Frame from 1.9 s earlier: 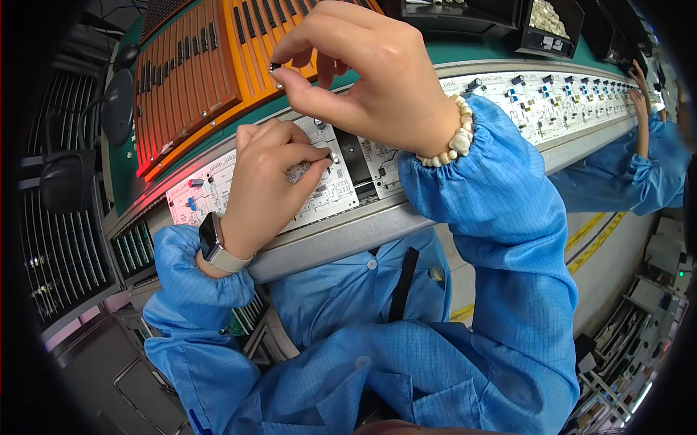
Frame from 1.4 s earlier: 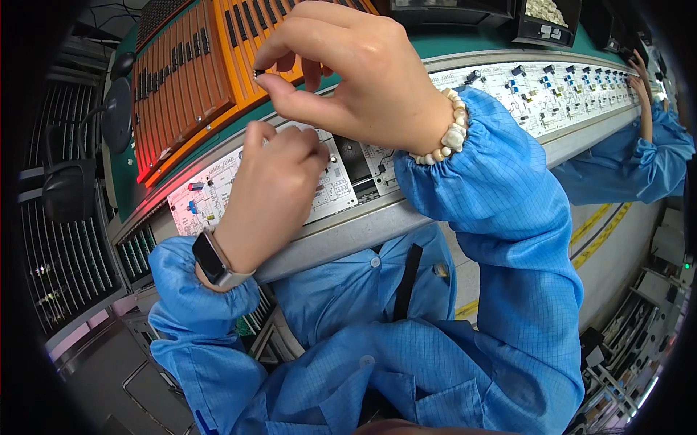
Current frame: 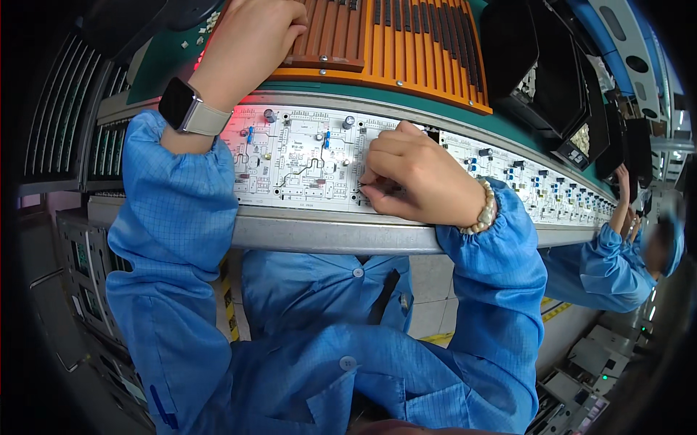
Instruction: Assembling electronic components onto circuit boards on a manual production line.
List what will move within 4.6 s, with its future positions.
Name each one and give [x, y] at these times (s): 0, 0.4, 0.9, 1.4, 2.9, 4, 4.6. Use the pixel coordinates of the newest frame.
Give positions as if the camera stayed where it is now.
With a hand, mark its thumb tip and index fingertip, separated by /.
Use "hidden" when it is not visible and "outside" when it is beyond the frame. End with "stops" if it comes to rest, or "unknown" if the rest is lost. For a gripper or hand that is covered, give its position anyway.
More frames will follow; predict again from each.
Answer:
left hand: [297, 25]/[296, 17] [295, 30]/[292, 30] [301, 27]/[303, 26] [310, 28]/[311, 26] [346, 164]/[346, 157] [329, 133]/[334, 131] [256, 18]/[267, 3]
right hand: [373, 195]/[378, 182] [375, 195]/[380, 183] [377, 197]/[385, 188] [381, 195]/[384, 184] [414, 69]/[412, 57] [408, 72]/[412, 67] [374, 138]/[372, 123]

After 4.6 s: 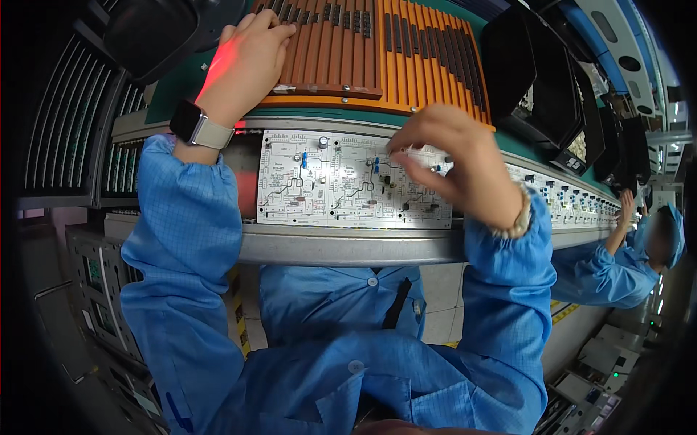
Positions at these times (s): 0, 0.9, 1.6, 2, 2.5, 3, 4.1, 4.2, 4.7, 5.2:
small black component: hidden hidden [341, 121] [325, 174] [333, 175] [333, 178] hidden hidden hidden hidden
small black chip: hidden hidden hidden hidden hidden hidden hidden hidden [338, 189] [286, 201]
left hand: [279, 43]/[288, 28] [286, 46]/[285, 38] [331, 127]/[333, 119] [323, 177]/[322, 169] [322, 180]/[322, 173] [321, 181]/[321, 176] [299, 139]/[314, 127] [271, 96]/[277, 87] [205, 61]/[198, 63] [213, 61]/[210, 55]
right hand: [400, 160]/[399, 147] [361, 215]/[353, 206] [424, 83]/[412, 60] [413, 88]/[419, 84] [413, 89]/[417, 84] [410, 90]/[416, 85] [418, 93]/[419, 88] [422, 93]/[424, 87] [363, 189]/[354, 177] [305, 204]/[307, 197]

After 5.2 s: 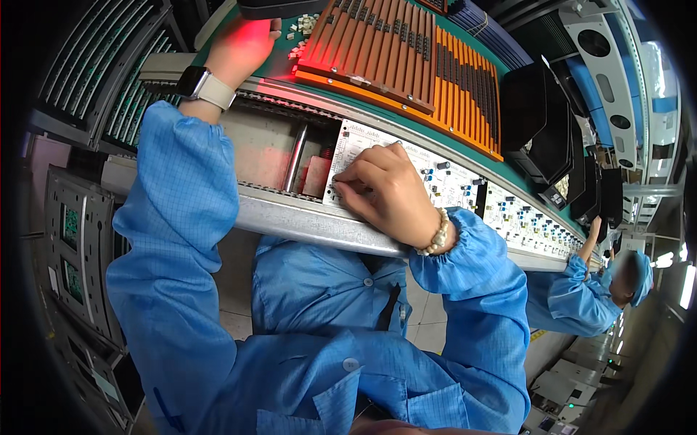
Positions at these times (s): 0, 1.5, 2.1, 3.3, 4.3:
left hand: [270, 34]/[269, 26] [271, 21]/[266, 12] [280, 24]/[273, 28] [408, 176]/[403, 168] [422, 182]/[423, 176]
right hand: [346, 189]/[351, 183] [372, 198]/[367, 182] [378, 194]/[382, 187] [504, 121]/[506, 118] [542, 149]/[539, 140]

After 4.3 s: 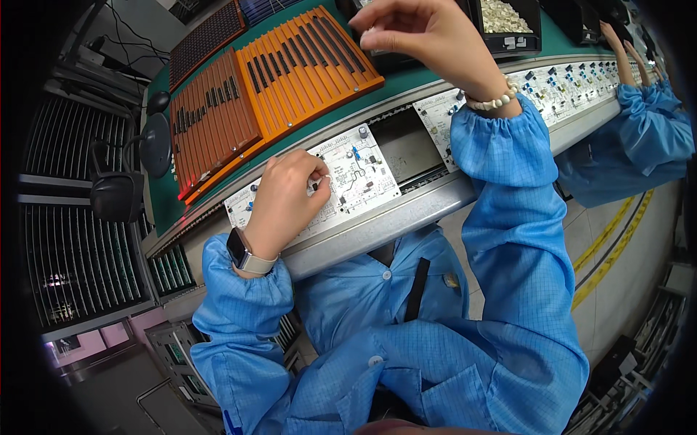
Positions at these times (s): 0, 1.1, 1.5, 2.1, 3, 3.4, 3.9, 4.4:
white paper slip: hidden hidden hidden hidden [302, 57] [285, 7] [282, 20] [282, 20]
small white connector: hidden hidden hidden hidden [249, 187] [290, 163] [277, 163] [298, 195]
left hand: [324, 180]/[320, 175] [184, 203]/[185, 206] [180, 171]/[177, 170] [170, 186]/[169, 179] [233, 200]/[234, 187] [279, 177]/[281, 165] [273, 171]/[272, 161] [290, 201]/[287, 192]
right hand: [365, 36]/[361, 29] [362, 198]/[347, 192] [380, 65]/[372, 53] [388, 35]/[389, 29] [300, 48]/[307, 42] outside [392, 11]/[390, 5] outside

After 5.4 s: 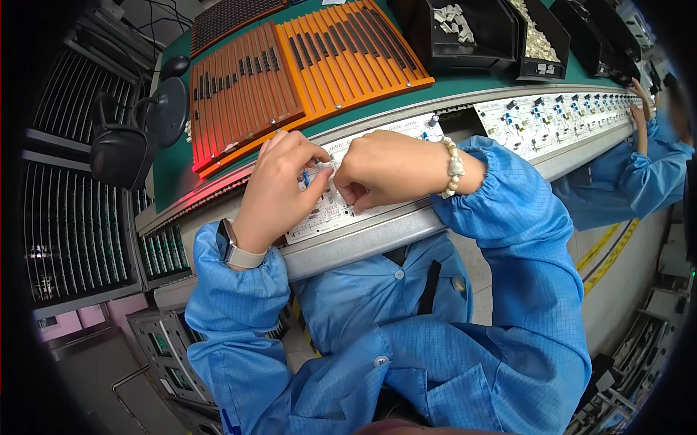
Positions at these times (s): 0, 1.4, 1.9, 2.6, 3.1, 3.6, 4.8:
small white connector: hidden hidden [212, 186] [291, 193] hidden hidden hidden
left hand: [324, 173]/[320, 164] [189, 141]/[186, 138] [212, 190]/[208, 187] [284, 202]/[280, 193] [190, 177]/[189, 178] [176, 114]/[150, 105] [189, 115]/[173, 101]
right hand: [360, 208]/[358, 198] [434, 37]/[428, 25] [431, 41]/[431, 31] [434, 37]/[429, 25] [454, 5]/outside [459, 5]/outside [388, 188]/[338, 190]

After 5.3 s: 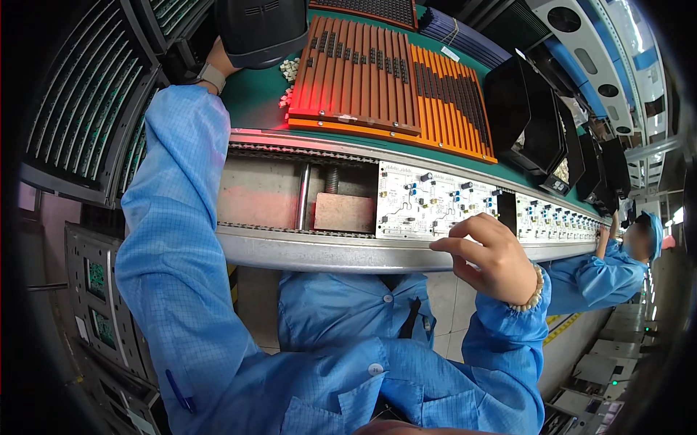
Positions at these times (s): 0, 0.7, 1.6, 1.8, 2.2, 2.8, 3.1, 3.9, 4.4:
white circuit board with green underside: hidden hidden hidden hidden hidden hidden [189, 287] [237, 288] [229, 340]
left hand: [257, 50]/[256, 31] [252, 46]/[255, 28] [228, 52]/[233, 30] [217, 54]/[223, 33] [192, 72]/[202, 50] [201, 301]/[210, 300] [195, 293]/[204, 288] [243, 310]/[245, 303] [239, 312]/[251, 332]
right hand: [461, 259]/[441, 244] [435, 247]/[414, 234] [410, 231]/[405, 225] [407, 234]/[402, 225] [369, 251]/[372, 234] [366, 253]/[366, 234] [372, 246]/[370, 230] [375, 239]/[374, 224] [360, 255]/[358, 240]

